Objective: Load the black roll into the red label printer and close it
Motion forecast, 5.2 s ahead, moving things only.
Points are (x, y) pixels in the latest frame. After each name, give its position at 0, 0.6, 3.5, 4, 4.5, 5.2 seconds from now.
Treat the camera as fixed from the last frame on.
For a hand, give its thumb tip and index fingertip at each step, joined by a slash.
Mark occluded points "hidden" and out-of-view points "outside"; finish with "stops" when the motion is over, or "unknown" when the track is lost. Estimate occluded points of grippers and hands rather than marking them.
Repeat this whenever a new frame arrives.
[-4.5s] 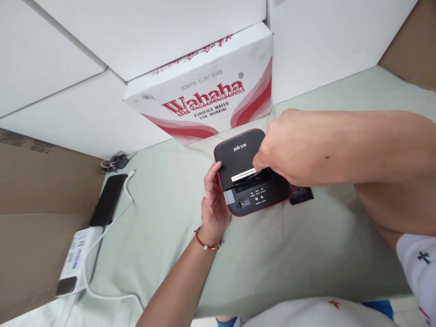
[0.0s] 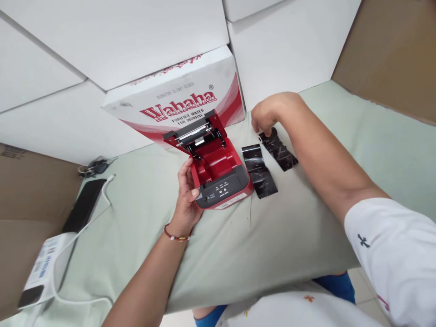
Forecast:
black roll with white core: (270, 137) (280, 151) stops
black roll with white core: (252, 153) (256, 142) (223, 186) stops
right hand: (257, 135)/(256, 128) (259, 143)/(256, 142) (229, 163)/(246, 167) unknown

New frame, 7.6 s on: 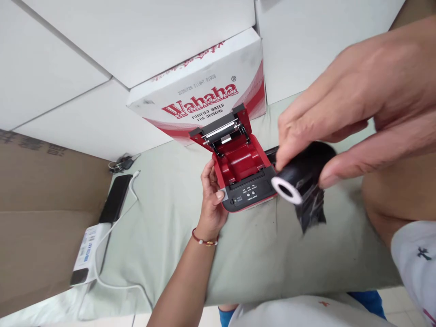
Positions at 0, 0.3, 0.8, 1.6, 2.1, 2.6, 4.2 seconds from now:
black roll with white core: (303, 173) (237, 169) (238, 174) (239, 185) (243, 175) hidden (239, 168)
left hand: (223, 191)/(214, 161) (224, 191)/(214, 160) (224, 191)/(214, 161) (212, 193)/(204, 162) (206, 188)/(217, 176) (219, 193)/(218, 175) (224, 191)/(213, 165)
right hand: (299, 173)/(274, 159) (238, 166)/(240, 165) unknown

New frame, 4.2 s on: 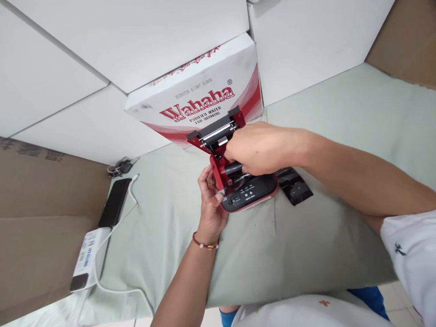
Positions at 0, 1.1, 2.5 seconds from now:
black roll with white core: (237, 169) (293, 135) (293, 135)
black roll with white core: (290, 178) (276, 141) (243, 173)
right hand: (247, 164)/(241, 165) (277, 142)/(275, 137) (248, 168)/(251, 170)

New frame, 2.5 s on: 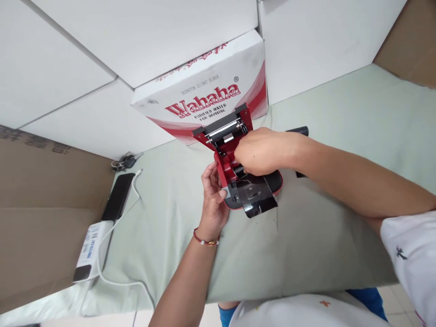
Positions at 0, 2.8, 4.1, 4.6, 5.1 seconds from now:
black roll with white core: (297, 134) (297, 134) hidden (240, 165) (245, 170)
black roll with white core: (245, 171) (243, 169) (292, 175) stops
left hand: (225, 189)/(215, 164) (225, 190)/(215, 166) (225, 190)/(215, 167) (225, 191)/(215, 166) (236, 208)/(240, 193)

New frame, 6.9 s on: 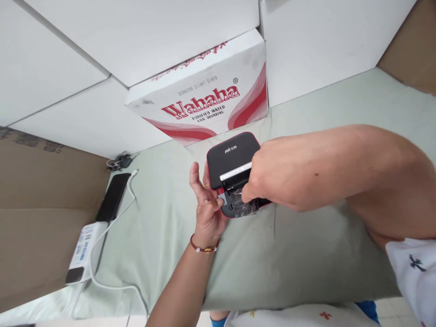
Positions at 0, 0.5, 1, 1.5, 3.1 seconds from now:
black roll with white core: (240, 200) (241, 174) (238, 171) (290, 141) (304, 179)
black roll with white core: (292, 185) (292, 185) (292, 185) (292, 185) (243, 177)
left hand: (226, 199)/(194, 163) (224, 198)/(213, 167) stops
right hand: (274, 197)/(273, 205) (244, 166)/(241, 171) (245, 168)/(240, 168) (287, 137)/(286, 133) (247, 172)/(244, 172)

